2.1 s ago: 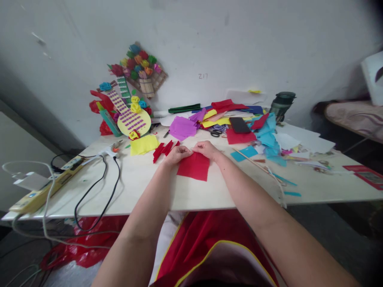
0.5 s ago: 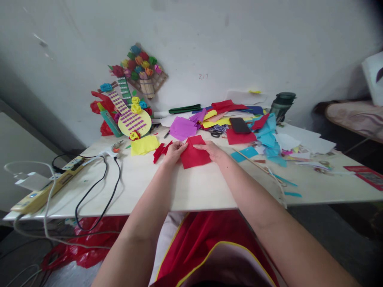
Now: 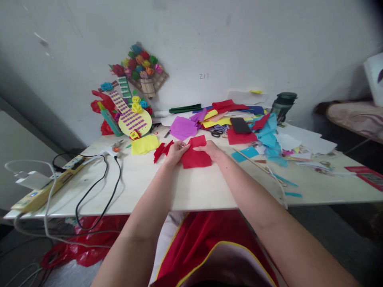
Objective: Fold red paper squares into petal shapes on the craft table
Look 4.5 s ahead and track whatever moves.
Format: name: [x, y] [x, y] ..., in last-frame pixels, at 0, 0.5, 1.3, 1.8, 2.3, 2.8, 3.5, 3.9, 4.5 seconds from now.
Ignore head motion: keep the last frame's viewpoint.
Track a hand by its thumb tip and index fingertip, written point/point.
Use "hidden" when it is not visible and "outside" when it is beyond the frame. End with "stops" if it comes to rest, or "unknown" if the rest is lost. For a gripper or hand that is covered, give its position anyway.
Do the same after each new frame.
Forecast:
left hand: [191, 145]/[186, 148] [193, 149]/[187, 155] [189, 144]/[186, 150] [192, 147]/[185, 154] [193, 148]/[186, 155] [192, 147]/[188, 152] [188, 145]/[184, 151] [186, 146]/[184, 149] [185, 144]/[185, 147]

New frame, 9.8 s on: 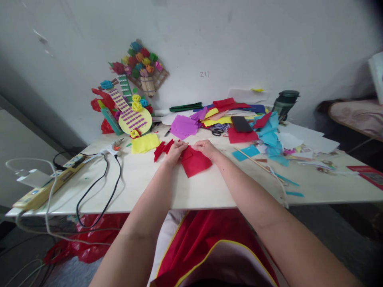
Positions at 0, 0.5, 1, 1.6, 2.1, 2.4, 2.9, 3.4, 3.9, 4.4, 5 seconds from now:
red crepe paper square: [194, 161] [194, 162] [193, 160] [192, 149] [191, 147] [193, 147] [193, 151] stops
left hand: [189, 144]/[185, 149] [190, 145]/[186, 149] [189, 145]/[185, 149] [182, 139]/[179, 145] [181, 137]/[179, 143] [186, 140]/[183, 144] [187, 142]/[184, 147] [185, 140]/[183, 147] [184, 142]/[183, 146] stops
right hand: [192, 147]/[197, 151] [191, 146]/[197, 151] [193, 144]/[199, 149] [197, 138]/[197, 142] [196, 138]/[195, 141] [195, 142]/[196, 141] [193, 146]/[194, 145] [194, 143]/[195, 144] [194, 143]/[191, 140] stops

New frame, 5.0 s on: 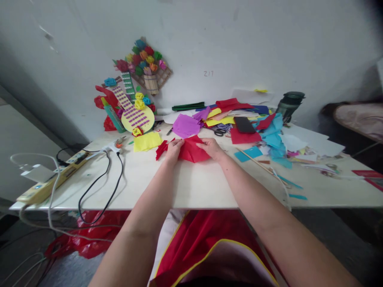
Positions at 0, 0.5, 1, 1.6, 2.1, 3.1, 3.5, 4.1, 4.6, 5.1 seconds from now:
red crepe paper square: [193, 150] [192, 152] [192, 152] [192, 153] [195, 154] [194, 153] [196, 155] stops
left hand: [184, 141]/[184, 143] [184, 141]/[184, 144] [182, 138]/[184, 144] [186, 140]/[186, 145] [190, 141]/[188, 148] [188, 139]/[185, 147] [191, 141]/[187, 148] stops
right hand: [196, 144]/[192, 141] [200, 148]/[191, 146] [200, 148]/[190, 147] [197, 148]/[190, 148] [194, 143]/[197, 150] [196, 145]/[199, 150] stops

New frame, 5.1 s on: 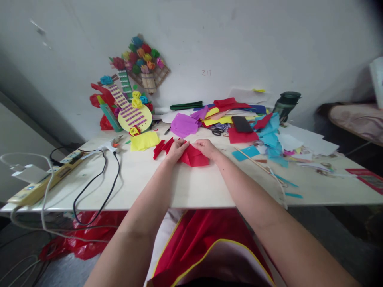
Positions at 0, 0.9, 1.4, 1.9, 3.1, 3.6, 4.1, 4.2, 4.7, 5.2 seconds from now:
red crepe paper square: [194, 157] [191, 152] [191, 152] [191, 151] [188, 141] [189, 148] [192, 148] stops
left hand: [191, 142]/[187, 147] [185, 138]/[183, 144] [185, 139]/[182, 145] [184, 138]/[180, 146] [181, 136]/[179, 140] [185, 143]/[183, 144] stops

